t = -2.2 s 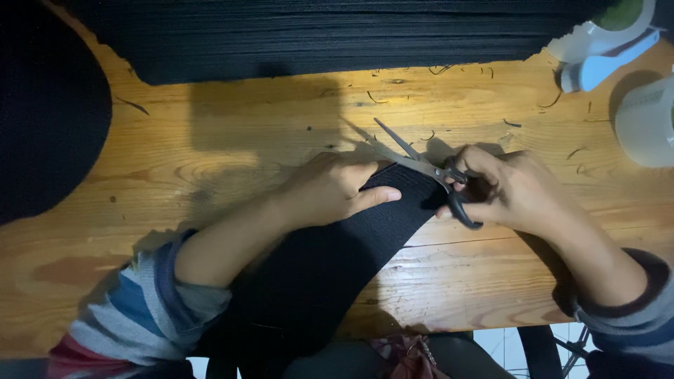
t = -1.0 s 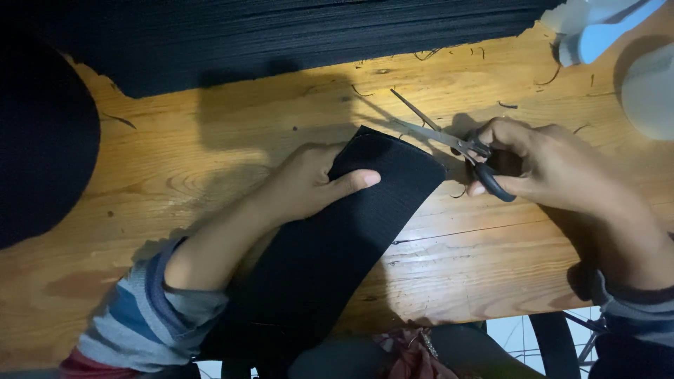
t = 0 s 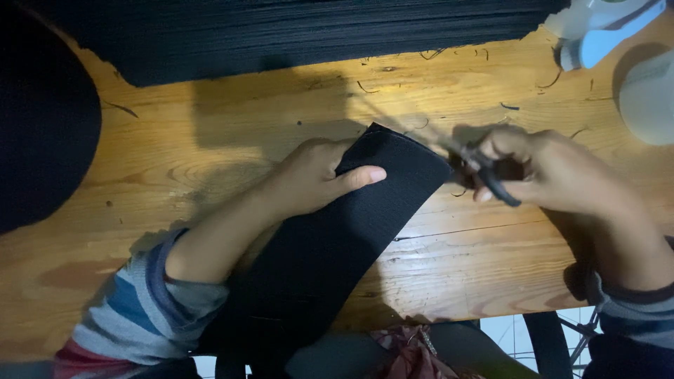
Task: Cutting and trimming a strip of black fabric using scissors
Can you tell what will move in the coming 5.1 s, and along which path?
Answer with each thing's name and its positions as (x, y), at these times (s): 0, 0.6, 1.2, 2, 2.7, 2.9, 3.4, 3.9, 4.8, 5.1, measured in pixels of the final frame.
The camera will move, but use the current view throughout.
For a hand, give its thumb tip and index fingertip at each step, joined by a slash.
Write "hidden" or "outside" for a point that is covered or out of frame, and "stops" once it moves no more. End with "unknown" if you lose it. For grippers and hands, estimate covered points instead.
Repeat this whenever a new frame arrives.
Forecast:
black-handled scissors: (465, 156) (485, 105) (485, 110) (475, 122) (464, 137) (462, 138) (445, 154) (447, 146) (456, 170) (456, 173)
left hand: (378, 175)/(363, 172) (374, 162)/(353, 167) (377, 171)/(370, 168) (379, 179)/(373, 170) (378, 179)/(372, 167) (380, 182)/(370, 169) (383, 181)/(384, 162) (381, 180)/(386, 156) (379, 182)/(370, 169) (378, 183)/(379, 162)
right hand: (479, 199)/(484, 178) (463, 158)/(474, 142) (449, 161)/(447, 141) (444, 175)/(446, 155) (447, 176)/(466, 155) (444, 186)/(456, 163) (431, 185)/(444, 166) (445, 189)/(448, 159) (475, 218)/(482, 183) (473, 221)/(488, 192)

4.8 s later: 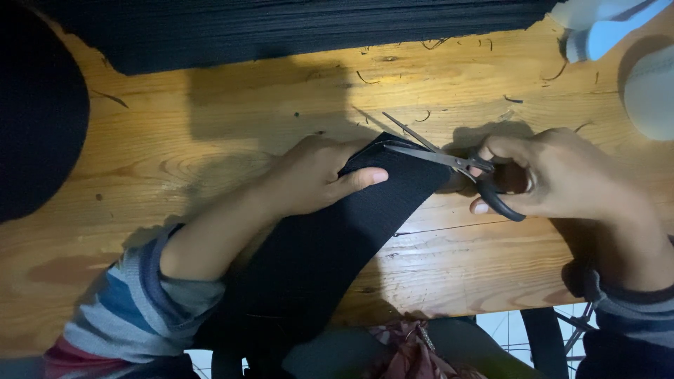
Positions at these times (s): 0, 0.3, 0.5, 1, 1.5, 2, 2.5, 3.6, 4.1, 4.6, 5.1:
left hand: (381, 176)/(371, 162) (380, 177)/(381, 155) (380, 178)/(384, 150) (378, 175)/(381, 159) (379, 175)/(375, 161) (379, 177)/(379, 157) (380, 178)/(380, 156) (379, 176)/(365, 167) (379, 178)/(374, 162) (378, 176)/(377, 158) (379, 178)/(378, 154)
right hand: (477, 213)/(485, 178) (475, 216)/(491, 186) (476, 216)/(486, 185) (475, 217)/(488, 189) (473, 214)/(484, 187) (469, 212)/(482, 183) stops

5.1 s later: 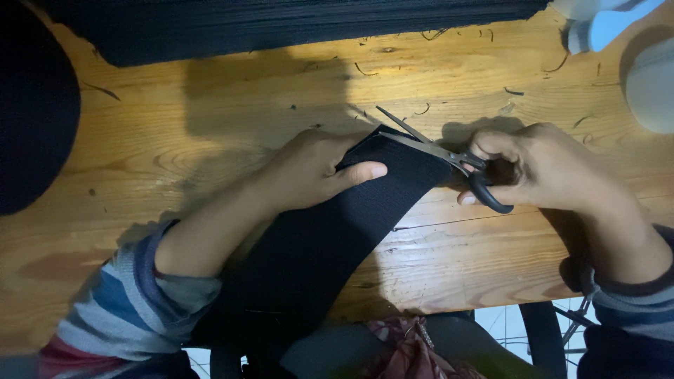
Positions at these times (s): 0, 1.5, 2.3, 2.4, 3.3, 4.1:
black fabric strip: (311, 255) (310, 255) (311, 256) (310, 262) (275, 252) (279, 263)
black-handled scissors: (452, 158) (446, 156) (451, 151) (484, 127) (512, 72) (498, 85)
left hand: (378, 172)/(377, 148) (380, 172)/(371, 154) (380, 168)/(374, 160) (384, 169)/(376, 167) (356, 128)/(326, 131) (361, 111)/(333, 115)
right hand: (464, 205)/(476, 175) (460, 205)/(472, 174) (456, 201)/(469, 166) (472, 174)/(479, 142) (473, 103)/(511, 61) (466, 117)/(499, 81)

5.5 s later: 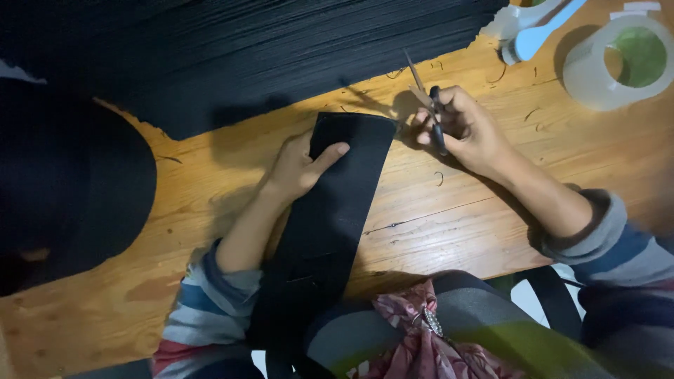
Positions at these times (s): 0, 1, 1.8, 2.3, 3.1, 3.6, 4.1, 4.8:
black fabric strip: (322, 242) (320, 241) (319, 241) (319, 242) (316, 250) (322, 251) (390, 131) (369, 139)
black-handled scissors: (432, 107) (412, 117) (415, 111) (448, 91) (423, 105) (444, 106) stops
left hand: (341, 144)/(327, 156) (352, 145)/(340, 146) (353, 140)/(338, 143) (348, 150)/(339, 147) (344, 154)/(340, 130) (360, 151)/(345, 146) (292, 227)/(291, 177) (218, 177)/(210, 163)
right hand: (414, 138)/(425, 107) (394, 140)/(409, 106) (399, 135)/(411, 103) (481, 109)/(490, 76) (439, 92)/(451, 95) (376, 141)/(389, 142) (516, 42)/(527, 56) (511, 96)/(526, 105)

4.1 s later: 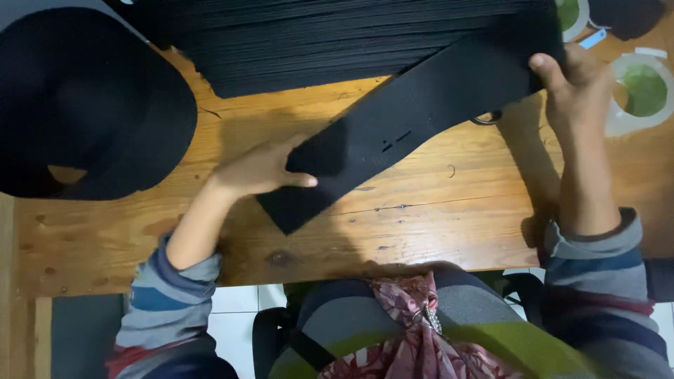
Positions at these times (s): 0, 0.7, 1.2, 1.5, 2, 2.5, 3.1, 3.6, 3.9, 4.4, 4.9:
black fabric strip: (416, 114) (395, 121) (399, 118) (394, 117) (388, 114) (372, 136) (340, 165) (326, 210) (339, 211) (337, 206) (338, 206)
left hand: (316, 182)/(319, 142) (255, 130)/(250, 116) (250, 131)/(226, 145) (242, 123)/(238, 136) (233, 122)/(217, 130) (216, 145)/(207, 132) (188, 195)/(179, 177) (396, 131)/(389, 105) (385, 128)/(387, 132) (383, 124)/(374, 141) (384, 120)/(372, 140)
right hand: (537, 55)/(545, 70) (526, 106)/(539, 115) (532, 104)/(539, 113) (528, 107)/(537, 109) (528, 114)/(569, 118) (508, 128)/(539, 134) (475, 125)/(504, 139) (426, 134)/(445, 145) (405, 130)/(432, 139) (422, 153)/(433, 168) (426, 148)/(434, 166)

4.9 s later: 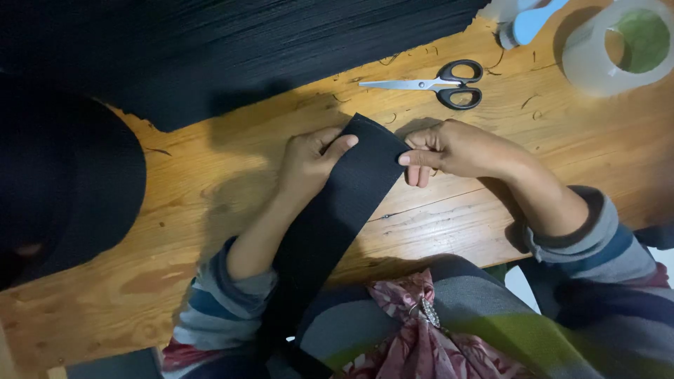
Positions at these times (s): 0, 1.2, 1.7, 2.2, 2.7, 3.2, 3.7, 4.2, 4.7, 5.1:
black fabric strip: (316, 240) (316, 238) (318, 234) (318, 232) (318, 230) (317, 232) (317, 233) (317, 230) (306, 222) (300, 224)
left hand: (351, 133)/(342, 156) (349, 130)/(341, 143) (343, 134)/(336, 146) (349, 134)/(341, 147) (351, 135)/(345, 140) (348, 141)/(338, 148) (350, 135)/(340, 144) (340, 144)/(328, 153) (324, 137)/(305, 156) (321, 136)/(300, 154)
right hand: (402, 160)/(414, 178) (390, 153)/(400, 169) (406, 133)/(397, 156) (396, 159)/(402, 171) (399, 157)/(403, 170) (397, 157)/(399, 167) (396, 156)/(405, 170) (456, 100)/(454, 77) (456, 99)/(462, 73) (440, 112)/(446, 93)

